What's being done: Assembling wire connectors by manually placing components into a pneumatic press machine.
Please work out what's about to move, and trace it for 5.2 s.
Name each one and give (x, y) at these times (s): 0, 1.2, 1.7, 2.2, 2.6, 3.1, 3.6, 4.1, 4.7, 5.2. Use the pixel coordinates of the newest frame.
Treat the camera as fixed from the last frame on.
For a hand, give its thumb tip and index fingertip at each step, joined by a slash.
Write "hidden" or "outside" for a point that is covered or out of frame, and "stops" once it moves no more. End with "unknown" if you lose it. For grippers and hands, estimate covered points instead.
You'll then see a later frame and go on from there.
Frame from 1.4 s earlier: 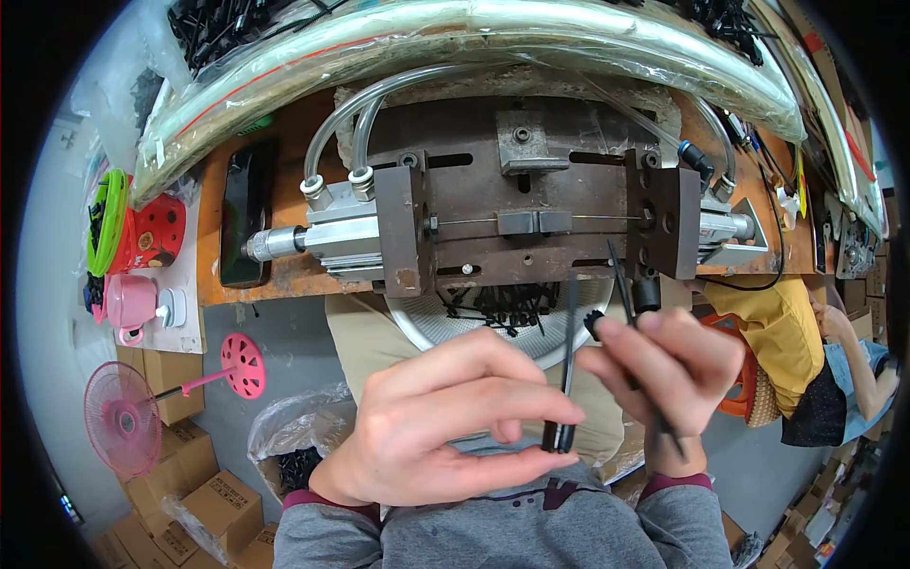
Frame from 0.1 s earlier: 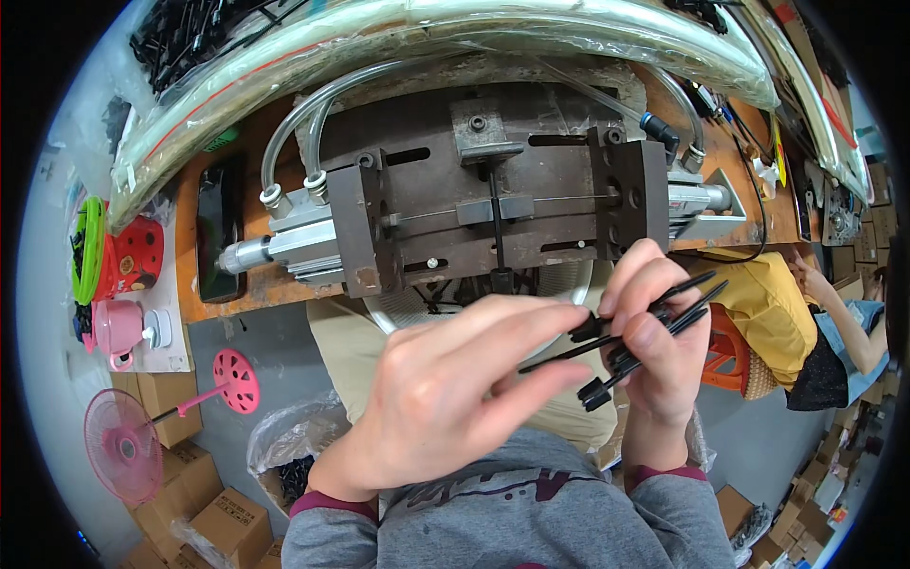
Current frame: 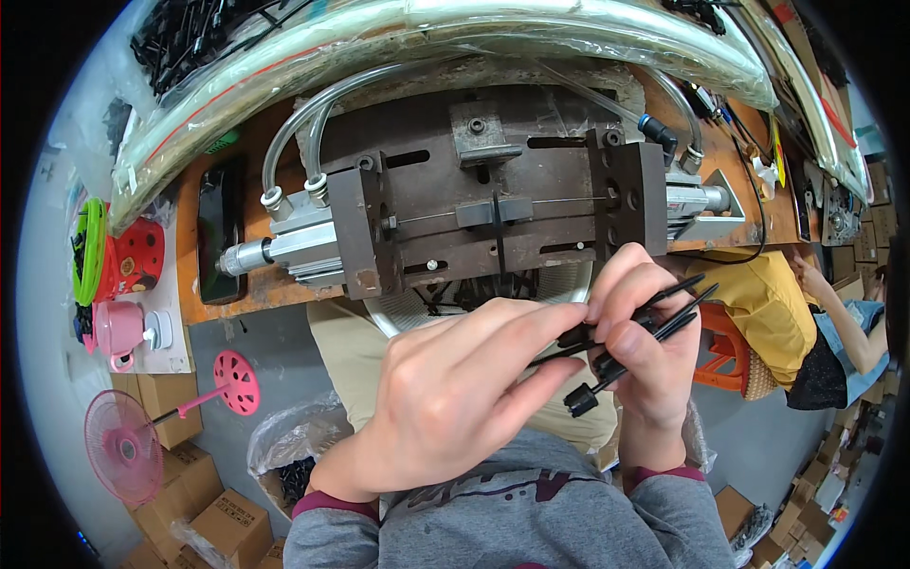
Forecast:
bunch of black connector stems: (633, 341) (637, 341) (633, 344) (617, 355) (632, 364) (631, 364) hidden hidden hidden hidden
black plastic connector stem: hidden (497, 213) (498, 234) hidden hidden hidden hidden hidden hidden hidden
black plastic connector stem: hidden hidden hidden (553, 314) (497, 211) (499, 213) hidden hidden hidden hidden
black plastic connector stem: hidden hidden hidden hidden hidden hidden (526, 338) (492, 205) (492, 239) hidden
black plastic connector stem: hidden hidden hidden hidden hidden hidden (603, 373) (607, 371) (601, 359) (493, 208)
left hand: (558, 362)/(572, 315) (504, 306)/(509, 270) (533, 351)/(539, 322) (538, 392)/(543, 358) (517, 307)/(504, 283) (528, 330)/(519, 301) (533, 364)/(539, 334) (517, 299)/(507, 272) (548, 432)/(578, 389) (502, 313)/(501, 284)
right hand: (591, 339)/(605, 327) (655, 312)/(617, 318) (665, 287)/(628, 322) (641, 283)/(595, 302) (676, 297)/(622, 345) (684, 278)/(622, 347) (675, 269)/(586, 325) (691, 306)/(594, 361) (654, 218)/(579, 312) outside

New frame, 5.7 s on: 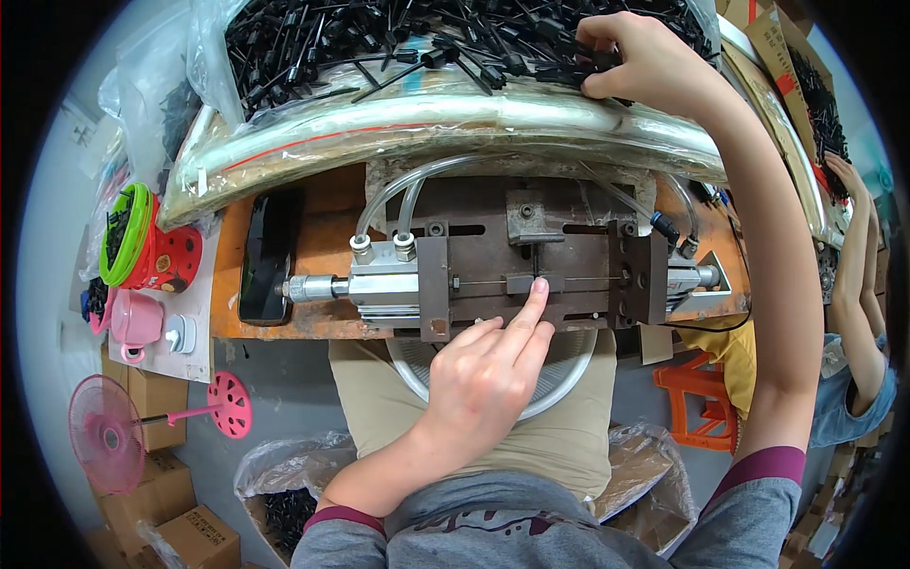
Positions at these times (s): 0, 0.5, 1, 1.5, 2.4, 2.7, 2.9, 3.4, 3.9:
black plastic connector stem: (536, 270) (536, 270) (544, 377) hidden hidden hidden hidden hidden hidden
bunch of black connector stems: (597, 57) (602, 46) (700, 41) (656, 311) (655, 362) (630, 375) (602, 392) (637, 376) (641, 382)
black plastic connector stem: hidden hidden hidden (557, 368) (534, 273) (535, 279) (535, 279) hidden hidden
left hand: (532, 354)/(537, 333) (533, 352)/(536, 333) (544, 428)/(547, 387) (538, 410)/(523, 303) (540, 356)/(535, 333) (547, 372)/(547, 340) (576, 412)/(582, 368) (533, 377)/(541, 346) (530, 359)/(534, 333)
right hand: (592, 79)/(587, 42) (613, 72)/(606, 40) (673, 41)/(675, 34) (606, 320)/(625, 275) (603, 363)/(643, 342) (597, 379)/(618, 352) (580, 404)/(588, 370) (596, 367)/(610, 351) (607, 375)/(645, 367)

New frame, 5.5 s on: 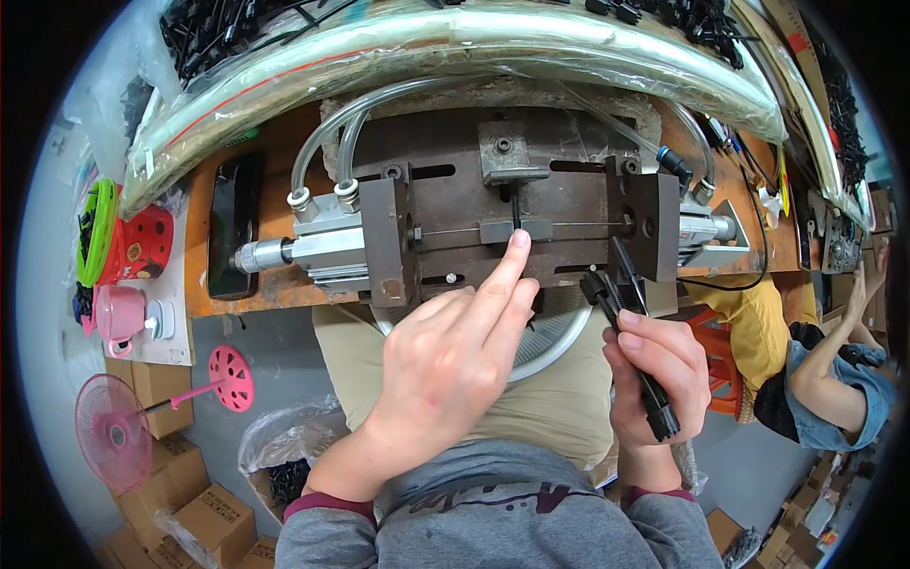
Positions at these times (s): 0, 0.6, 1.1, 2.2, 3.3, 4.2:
bunch of black connector stems: (636, 349) (627, 366) (598, 354) (635, 337) (623, 332) (672, 322)
left hand: (514, 319)/(520, 289) (511, 319)/(519, 290) (559, 436)/(571, 385) (514, 318)/(519, 287) (532, 359)/(540, 314) (518, 335)/(517, 305)
right hand: (588, 345)/(620, 337) (592, 377)/(602, 346) (577, 365)/(582, 326) (595, 335)/(626, 320) (614, 318)/(620, 308) (649, 334)/(656, 306)

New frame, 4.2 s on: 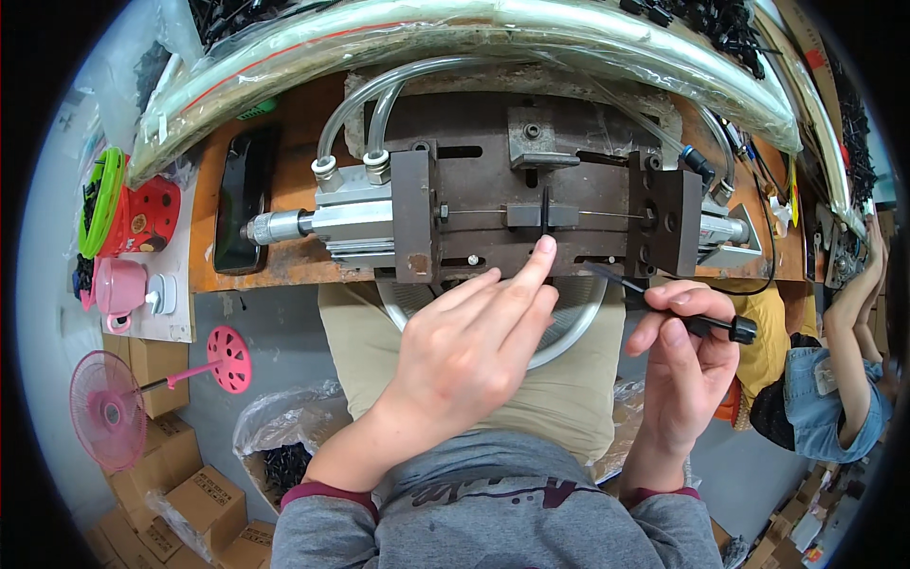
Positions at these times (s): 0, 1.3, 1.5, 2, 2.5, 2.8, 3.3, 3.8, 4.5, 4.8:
black plastic connector stem: (546, 225) (530, 213) (546, 210) (543, 204) hidden hidden hidden hidden hidden hidden
black plastic connector stem: hidden (687, 290) (685, 300) (612, 280) (544, 243) (543, 225) (544, 215) (502, 291) hidden hidden
left hand: (535, 322)/(537, 291) (517, 318)/(529, 288) (527, 310)/(538, 281) (525, 307)/(538, 277) (524, 411)/(530, 376) (542, 492)/(552, 446) outside outside (472, 412)/outside (474, 505)/outside
right hand: (666, 327)/(674, 299) (636, 330)/(675, 276) (624, 341)/(695, 304) (576, 340)/(593, 317) (545, 318)/(551, 296) (549, 303)/(549, 281) (544, 303)/(546, 284) (522, 369)/(520, 353) (500, 387)/(499, 356) (525, 359)/(532, 327)

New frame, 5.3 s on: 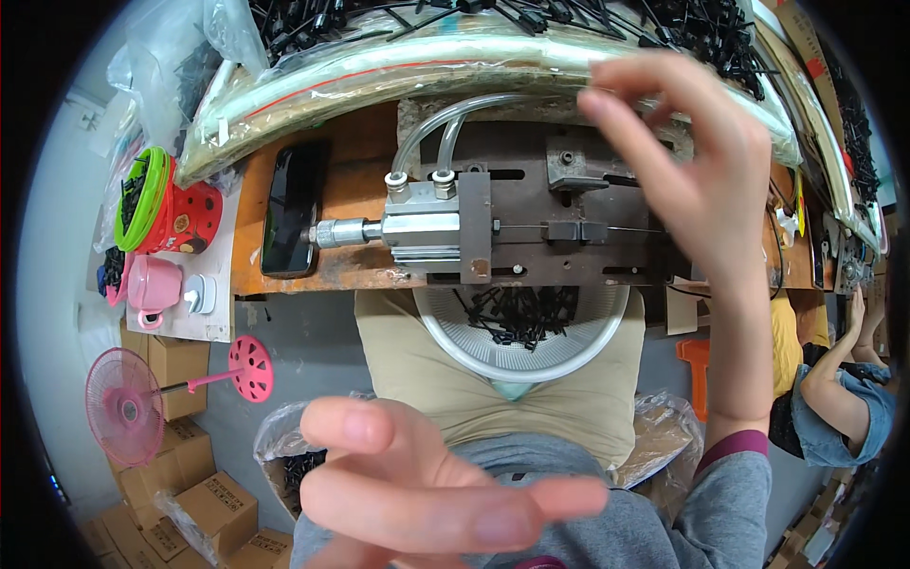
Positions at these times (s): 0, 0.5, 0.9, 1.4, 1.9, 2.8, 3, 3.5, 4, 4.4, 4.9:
bunch of black connector stems: hidden hidden hidden hidden outside (732, 266) (732, 279) (708, 308) (693, 328) (671, 316) (700, 290)
black plastic connector stem: hidden hidden hidden hidden hidden (579, 271) (576, 285) (579, 229) (579, 223) (579, 232) hidden
left hand: (552, 488)/outside (511, 502)/outside (558, 394)/(531, 382) (562, 379)/(537, 360) (553, 345)/(534, 308) (562, 313)/(594, 262) (569, 339)/(593, 291) (566, 312)/(577, 281) (566, 308)/(576, 281) (584, 331)/(597, 289) (563, 340)/(579, 307)
right hand: (601, 103)/(603, 82) (528, 21)/outside (585, 36)/(599, 25) (599, 37)/(588, 12) outside (723, 263)/(721, 245) (713, 272)/(709, 254) (662, 295)/(677, 274) (665, 291)/(686, 269) (662, 293)/(672, 263) (669, 276)/(684, 252)

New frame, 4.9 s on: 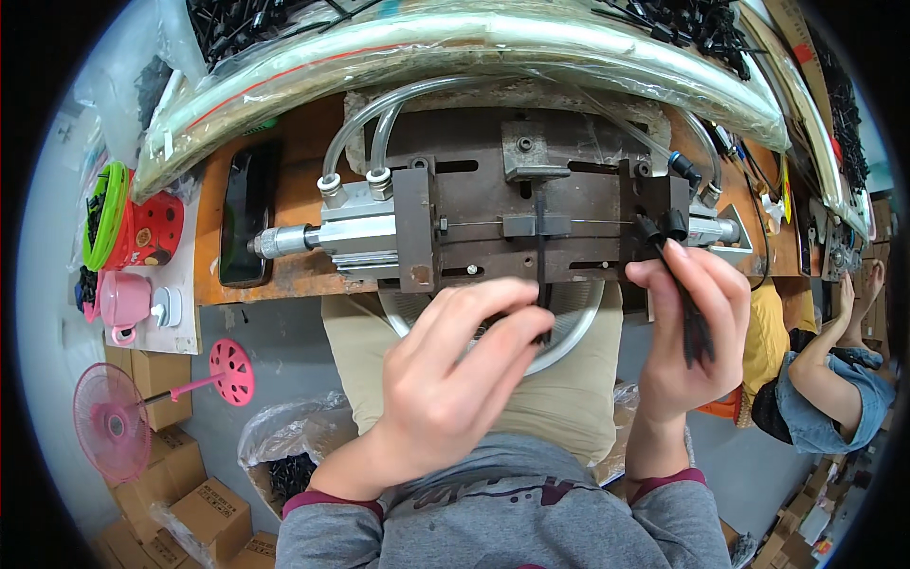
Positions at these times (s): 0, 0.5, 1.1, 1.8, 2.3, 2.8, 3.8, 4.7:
bunch of black connector stems: (682, 292) (651, 327) hidden hidden hidden hidden hidden hidden
black plastic connector stem: (542, 263) (538, 212) (537, 268) hidden hidden hidden hidden hidden
black plastic connector stem: hidden hidden (617, 297) (612, 284) (597, 259) (543, 219) hidden hidden
black plastic connector stem: hidden hidden (636, 334) hidden hidden (774, 434) (615, 231) (542, 241)
left hand: (525, 350)/(539, 316) (531, 307)/(542, 280) (571, 381)/(596, 352) (573, 374)/(593, 341) (563, 350)/(573, 324) (546, 310)/(544, 283) (565, 359)/(606, 321) (539, 325)/(553, 289)
right hand: (646, 274)/(664, 248) (629, 327)/(652, 312) (630, 322)/(658, 322) outside outside (772, 532)/(818, 471) (609, 235)/(592, 228) outside

